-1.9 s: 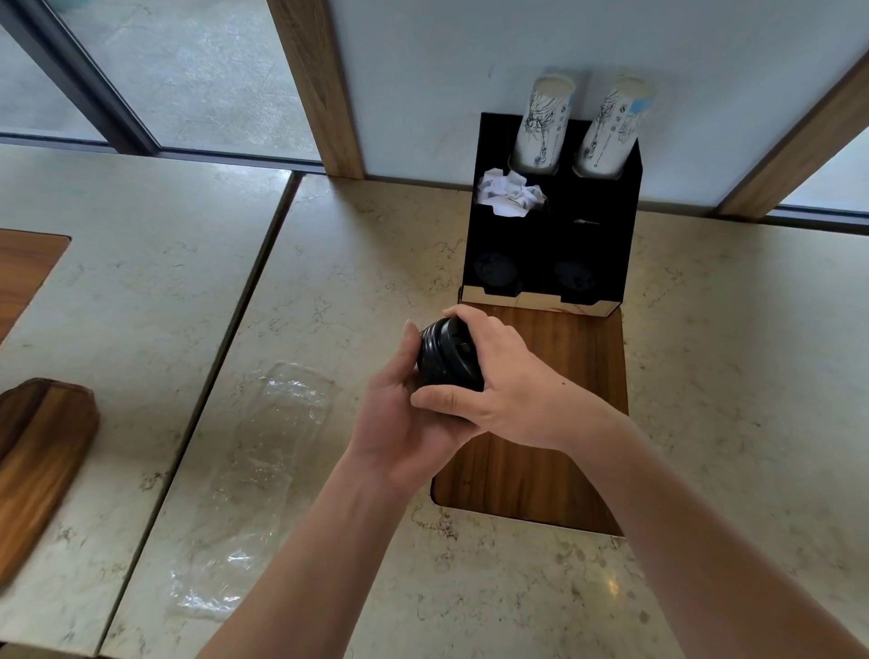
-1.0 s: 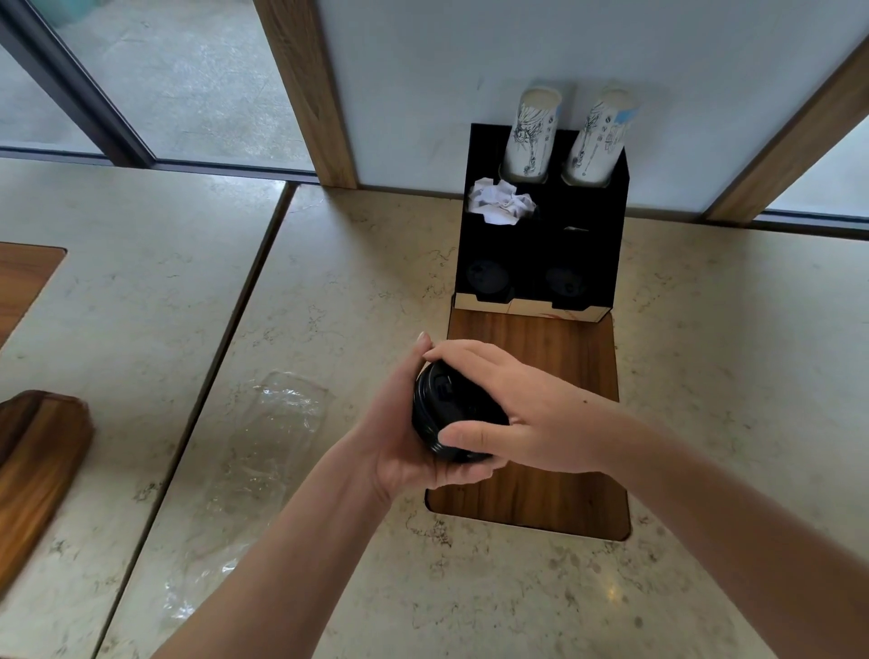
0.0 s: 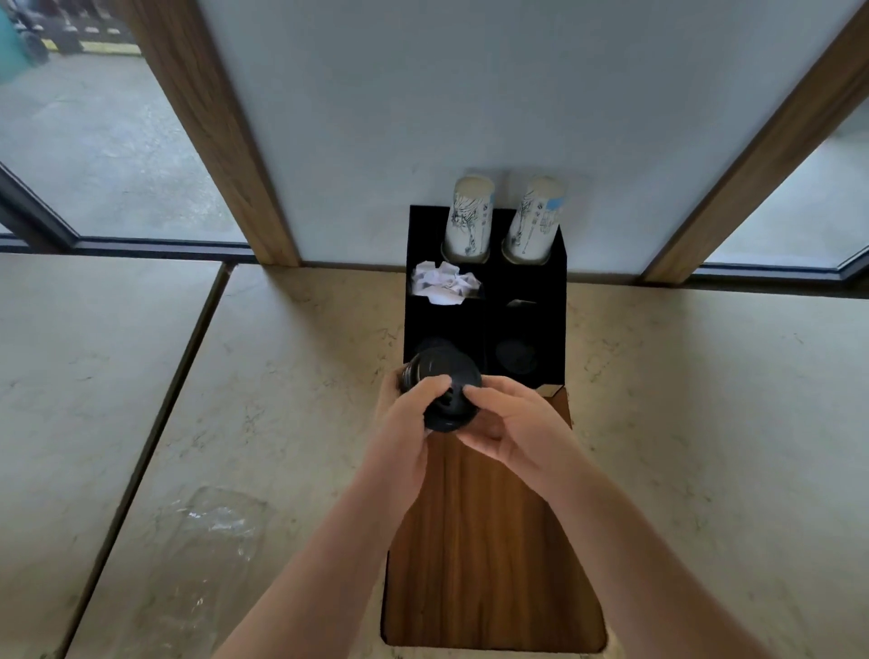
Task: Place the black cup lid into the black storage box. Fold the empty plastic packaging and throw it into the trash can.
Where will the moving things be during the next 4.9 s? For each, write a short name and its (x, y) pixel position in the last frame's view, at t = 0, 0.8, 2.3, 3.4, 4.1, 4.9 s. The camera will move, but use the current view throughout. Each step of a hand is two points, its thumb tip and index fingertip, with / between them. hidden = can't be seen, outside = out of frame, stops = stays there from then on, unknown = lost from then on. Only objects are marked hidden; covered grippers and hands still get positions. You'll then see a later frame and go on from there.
stack of black cup lids: (443, 387) (441, 336) (446, 348) stops
clear plastic packaging: (194, 577) (194, 577) (194, 577) (194, 577) (287, 527) (372, 541)
left hand: (452, 387)/(430, 364) (433, 350)/(429, 359) (450, 524)/(436, 471) outside outside outside
right hand: (463, 393)/(462, 380) (446, 334)/(452, 336) (471, 503)/(488, 453) outside outside (317, 602)/(331, 606)

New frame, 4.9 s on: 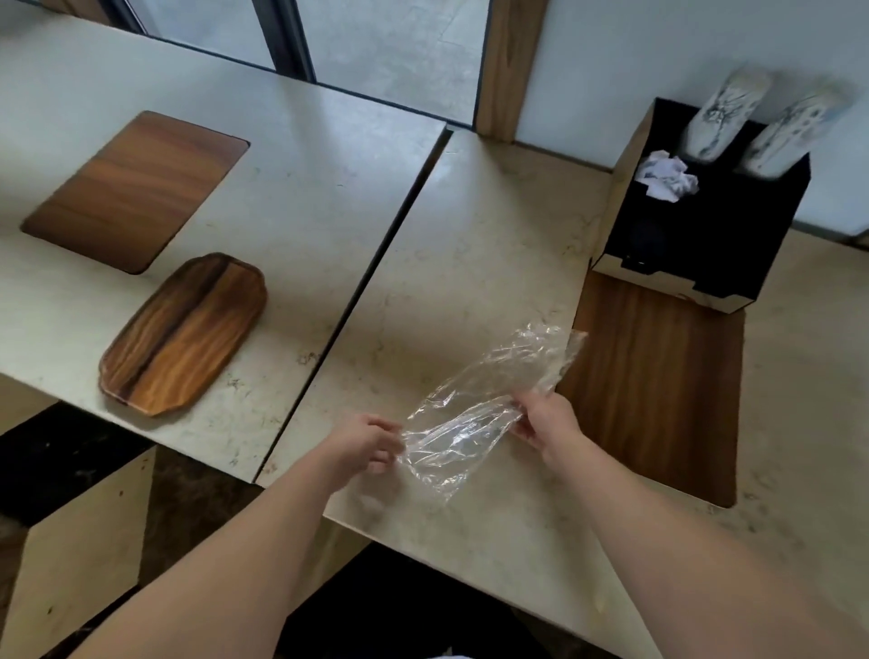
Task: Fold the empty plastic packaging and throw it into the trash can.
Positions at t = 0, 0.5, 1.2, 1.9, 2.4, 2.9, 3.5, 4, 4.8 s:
clear plastic packaging: (482, 408) (533, 417) (517, 464) (490, 469) (493, 476) (503, 478) (500, 474) stops
left hand: (398, 452)/(400, 438) (465, 366)/(487, 363) (504, 412)/(513, 411) (510, 388)/(511, 378) (490, 374)/(500, 384) (496, 405)/(499, 386) (501, 431)/(509, 418) (536, 468)/(520, 410) (509, 428)/(484, 405)
right hand: (508, 387)/(514, 396) (487, 410)/(491, 401) (547, 420)/(545, 421) (557, 400)/(558, 396) (575, 409)/(553, 398) (550, 409)/(565, 383) (537, 450)/(531, 421) (534, 454)/(531, 411) (540, 425)/(570, 389)

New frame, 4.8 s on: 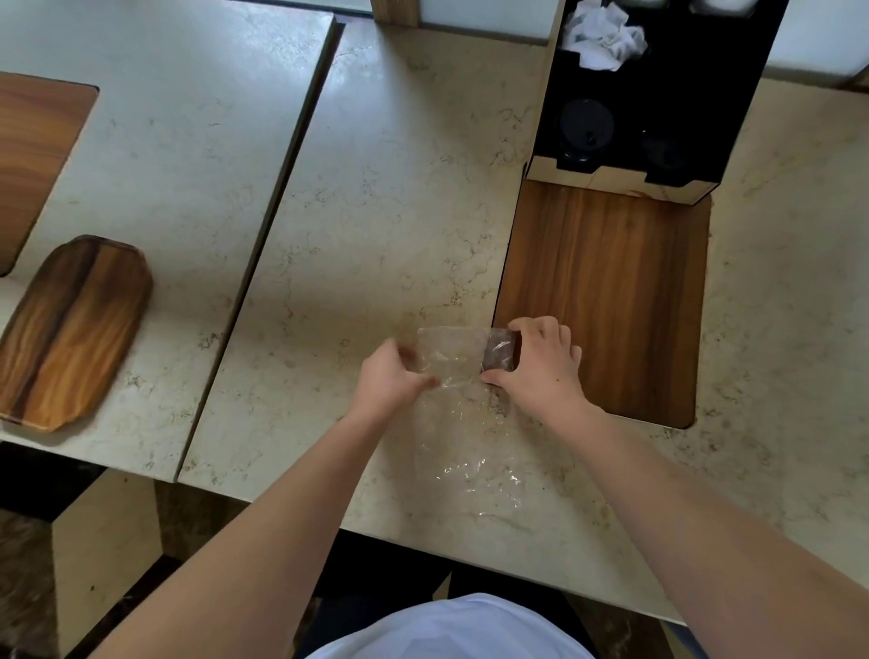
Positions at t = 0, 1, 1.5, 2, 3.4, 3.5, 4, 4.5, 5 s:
clear plastic packaging: (466, 414) (473, 436) (465, 441) (465, 463) (472, 481) (477, 486) (490, 470) (479, 461) (482, 462)
left hand: (440, 381)/(413, 359) (409, 395)/(416, 395) (387, 409)/(416, 404) (433, 425)/(421, 415) (426, 481)/(428, 485) (419, 472)/(419, 489) (411, 466)/(432, 459) (416, 461)/(431, 455) (457, 473)/(437, 441)
right hand: (476, 371)/(509, 326) (509, 382)/(507, 388) (538, 408)/(507, 394) (509, 444)/(482, 444) (499, 465)/(520, 472) (512, 469)/(523, 474) (531, 461)/(530, 429) (513, 487)/(492, 455) (501, 463)/(513, 418)

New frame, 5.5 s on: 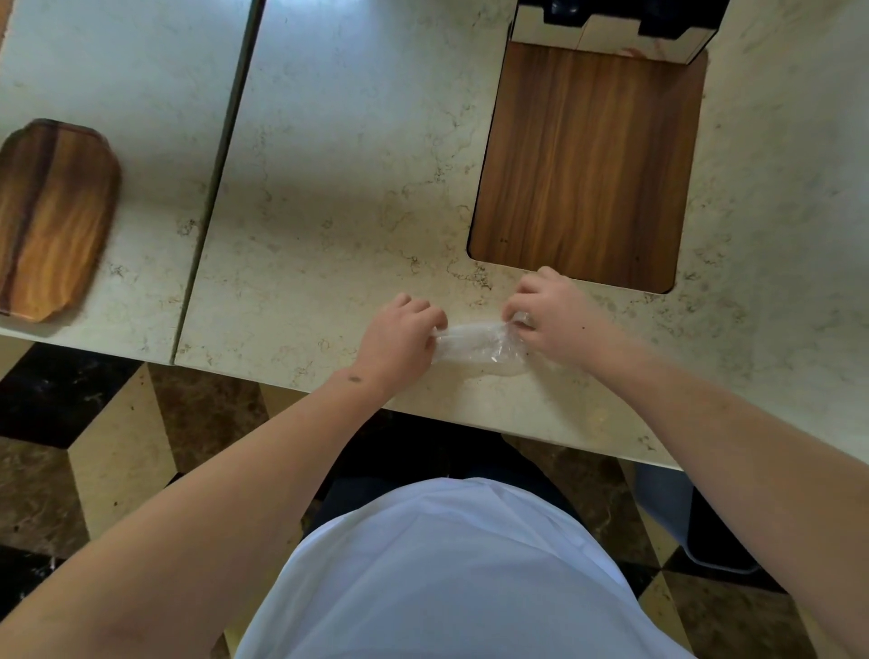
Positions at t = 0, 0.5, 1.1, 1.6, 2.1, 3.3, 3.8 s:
clear plastic packaging: (478, 345) (468, 354) (467, 336) (465, 343) (468, 344) (865, 601) outside
left hand: (425, 332)/(439, 322) (402, 355)/(418, 352) (422, 341)/(427, 335) (396, 352)/(420, 353) (446, 332)/(437, 318) (857, 552)/outside outside
right hand: (514, 324)/(509, 321) (510, 357)/(500, 343) (498, 329)/(497, 325) (513, 343)/(505, 347) (485, 340)/(501, 332) outside outside

